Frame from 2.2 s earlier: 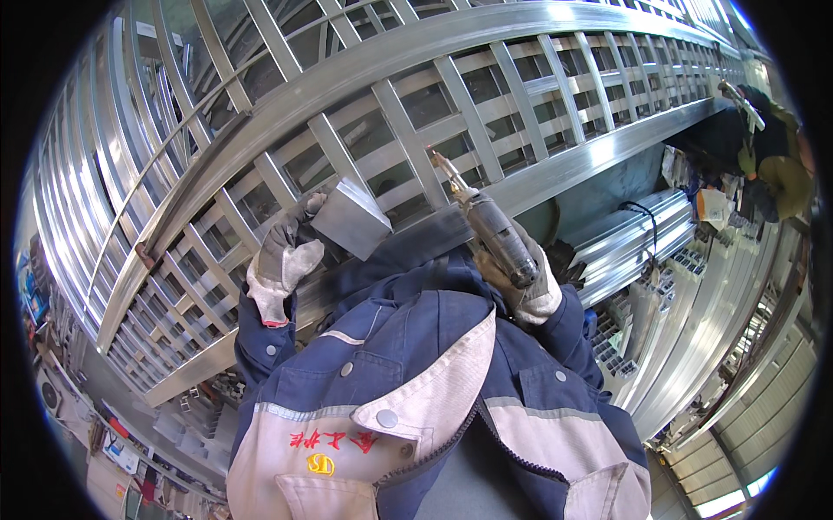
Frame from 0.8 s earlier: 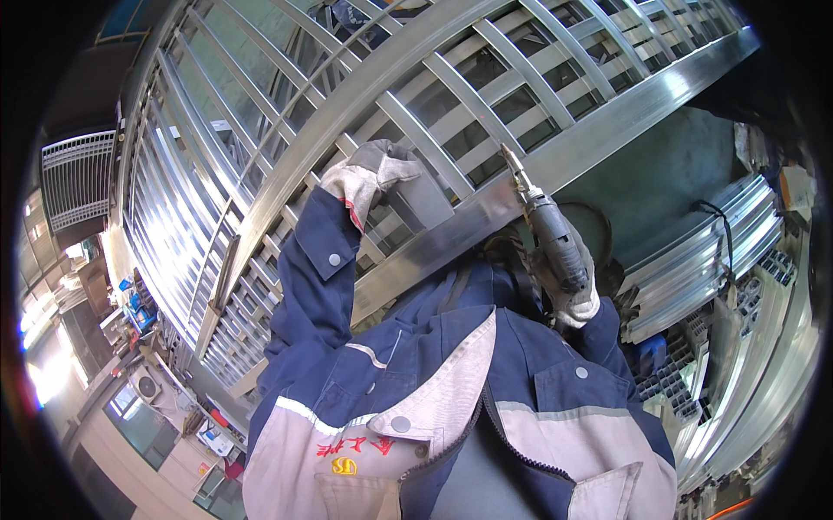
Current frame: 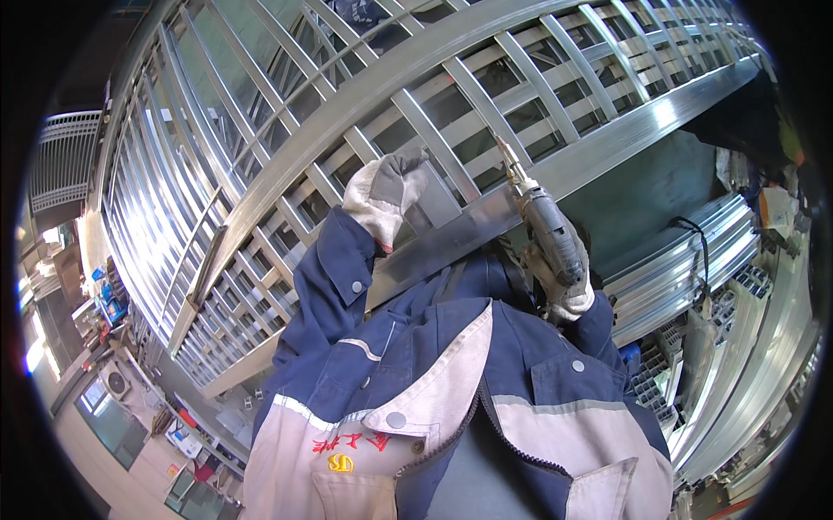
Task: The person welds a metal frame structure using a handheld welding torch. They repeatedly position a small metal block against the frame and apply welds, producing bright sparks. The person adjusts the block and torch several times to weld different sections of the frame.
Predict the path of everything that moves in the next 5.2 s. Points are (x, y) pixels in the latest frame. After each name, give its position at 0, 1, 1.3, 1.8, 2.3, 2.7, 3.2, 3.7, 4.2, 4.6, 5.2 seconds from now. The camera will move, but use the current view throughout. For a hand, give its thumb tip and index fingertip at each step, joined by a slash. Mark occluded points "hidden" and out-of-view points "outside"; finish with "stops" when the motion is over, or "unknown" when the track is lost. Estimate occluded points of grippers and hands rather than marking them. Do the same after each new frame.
handheld welding torch: (547, 226) (536, 194) (539, 179) (532, 200) (504, 203) (503, 201) (502, 204) (505, 208) (507, 213) (508, 217) (528, 218)
small rectangular metal block: (433, 200) (416, 190) stops
left hand: (421, 175)/(428, 159) (406, 166)/(414, 150) (413, 165)/(423, 150) (416, 168)/(422, 154) (413, 168)/(420, 156) (413, 167)/(418, 156) (414, 166)/(416, 164) (417, 169)/(421, 158) (415, 167)/(417, 159) (414, 165)/(416, 164) (414, 230)/(425, 205)
right hand: (530, 251)/(538, 212) (522, 224)/(514, 207) (524, 213)/(517, 196) (510, 232)/(511, 205) (489, 237)/(488, 208) (484, 234)/(488, 197) (484, 233)/(488, 198) (488, 238)/(490, 200) (490, 247)/(492, 204) (491, 253)/(494, 209) (503, 255)/(503, 225)

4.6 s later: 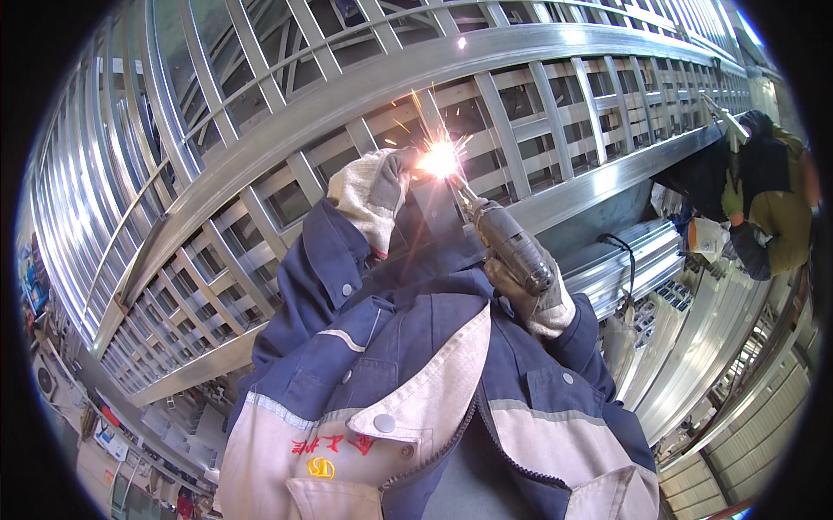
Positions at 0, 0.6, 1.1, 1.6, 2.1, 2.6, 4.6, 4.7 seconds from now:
handheld welding torch: (508, 240) (536, 248) (475, 231) (461, 227) (459, 230) (454, 236) hidden hidden
left hand: (408, 169)/(408, 168) (419, 246)/(431, 220) unknown
right hand: (488, 274)/(492, 230) (507, 280)/(507, 249) (448, 267)/(448, 240) (436, 260)/(437, 235) (435, 264)/(441, 238) (431, 268)/(436, 240) (549, 325)/(575, 270) (575, 311)/(596, 265)

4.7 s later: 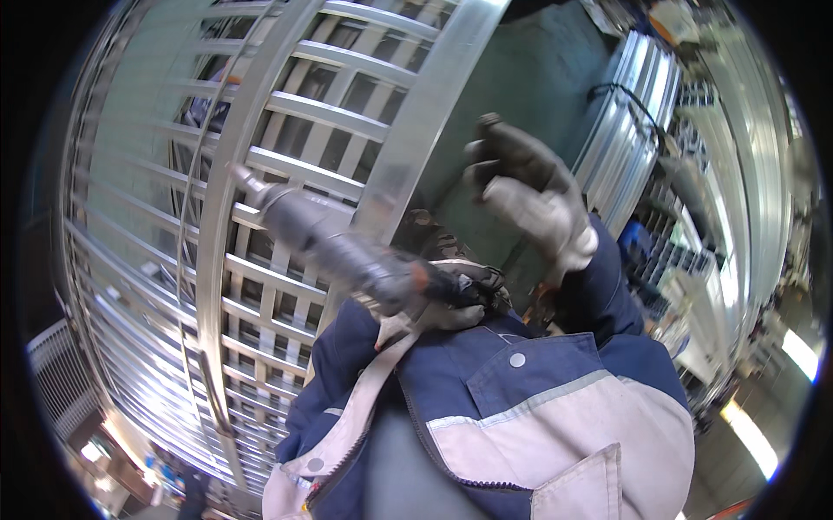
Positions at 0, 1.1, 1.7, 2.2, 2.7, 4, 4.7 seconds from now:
handheld welding torch: hidden hidden hidden (122, 481) (137, 451) (567, 159) outside
olive-sleeved welding cable: hidden (431, 340) (591, 479) (663, 466) (794, 306) (645, 235) (613, 215)
right hand: (500, 193)/(487, 127) (484, 267)/(480, 272) (768, 238)/(763, 204) (784, 207)/(777, 170) (766, 102)/(750, 75) (539, 161)/(539, 148) (536, 42)/(518, 26)

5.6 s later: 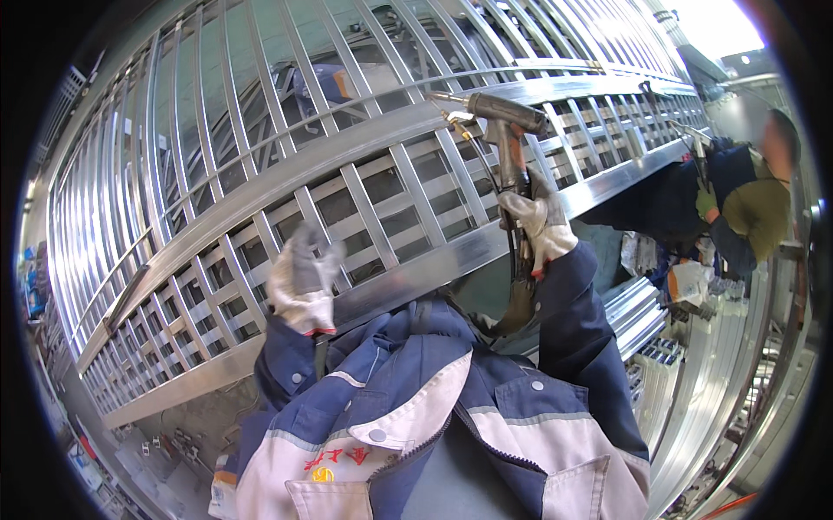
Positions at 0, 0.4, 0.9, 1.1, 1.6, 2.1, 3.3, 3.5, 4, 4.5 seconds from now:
handheld welding torch: (505, 123) (507, 105) (513, 105) stops
small rectangular metal block: (333, 270) (315, 280) (314, 284) (296, 294) (343, 302) (418, 253) (404, 231) stops
olive-sleeved welding cable: (518, 307) (543, 244) stops
left hand: (295, 242)/(314, 227) (309, 270)/(296, 258) (308, 269)/(300, 262) (284, 282)/(278, 277) (318, 294)/(315, 278) (401, 253)/(406, 239) (382, 221)/(386, 199) (384, 216)/(389, 197) (381, 216)/(389, 198) (366, 198)/(376, 180)
right hand: (503, 194)/(511, 171) (513, 156)/(511, 143) (523, 156)/(531, 132) (525, 158)/(532, 137) (526, 149)/(534, 131) (425, 266)/(414, 231) (396, 242)/(420, 214) (401, 248)/(420, 210) (522, 156)/(549, 140) (521, 145)/(528, 135)

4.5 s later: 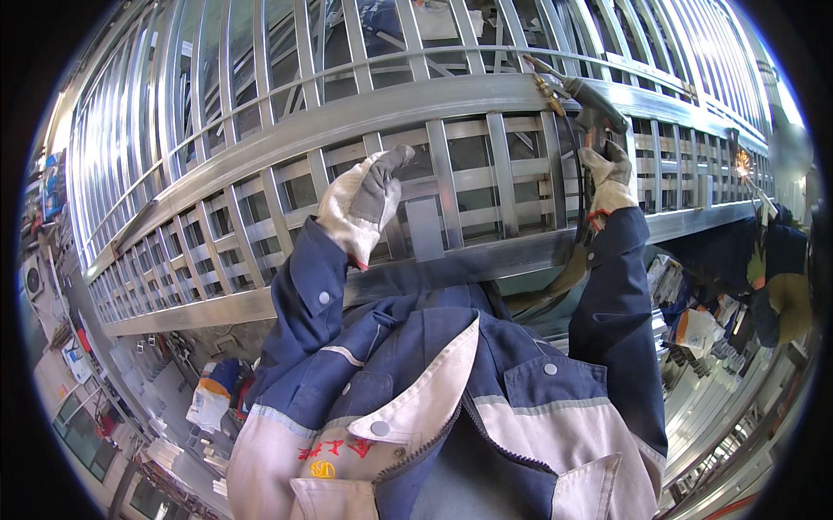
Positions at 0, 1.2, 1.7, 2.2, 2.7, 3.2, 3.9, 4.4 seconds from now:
handheld welding torch: (594, 107) (564, 208) (490, 256) (482, 253) (478, 252) (475, 254) (471, 262) (472, 268)
olive-sleeved welding cable: (568, 278) (497, 360) hidden hidden hidden hidden hidden hidden
left hand: (387, 176)/(404, 154) (503, 345)/(515, 327) (408, 196)/(412, 173) stops
right hand: (583, 147)/(595, 137) (540, 235)/(538, 217) (480, 275)/(481, 257) (468, 271)/(470, 255) (466, 271)/(469, 258) (462, 273)/(467, 260) (458, 280)/(464, 261) (459, 286)/(463, 271)

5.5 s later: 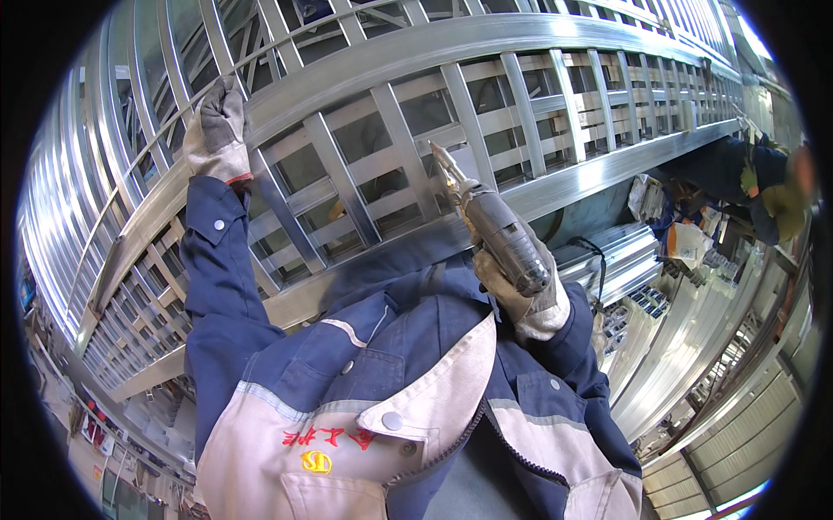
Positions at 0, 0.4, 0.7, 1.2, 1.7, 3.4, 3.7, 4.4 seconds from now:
handheld welding torch: (501, 235) (483, 228) (481, 229) (481, 230) (481, 234) (563, 255) (582, 243) (614, 211)
small rectangular metal block: (462, 164) (462, 164) (462, 164) (462, 164) (462, 164) (462, 164) (461, 177) (471, 180)
left hand: (236, 90)/(232, 77) (238, 93)/(233, 83) (240, 92)/(236, 85) (239, 90)/(235, 83) (239, 92)/(236, 79) (306, 109)/(322, 86) (470, 164)/(449, 138) (464, 146)/(443, 142)
right hand: (477, 263)/(478, 232) (459, 253)/(462, 222) (458, 252)/(460, 223) (457, 253)/(462, 222) (457, 259)/(464, 221) (538, 273)/(538, 249) (559, 257)/(558, 236) (600, 223)/(602, 203)

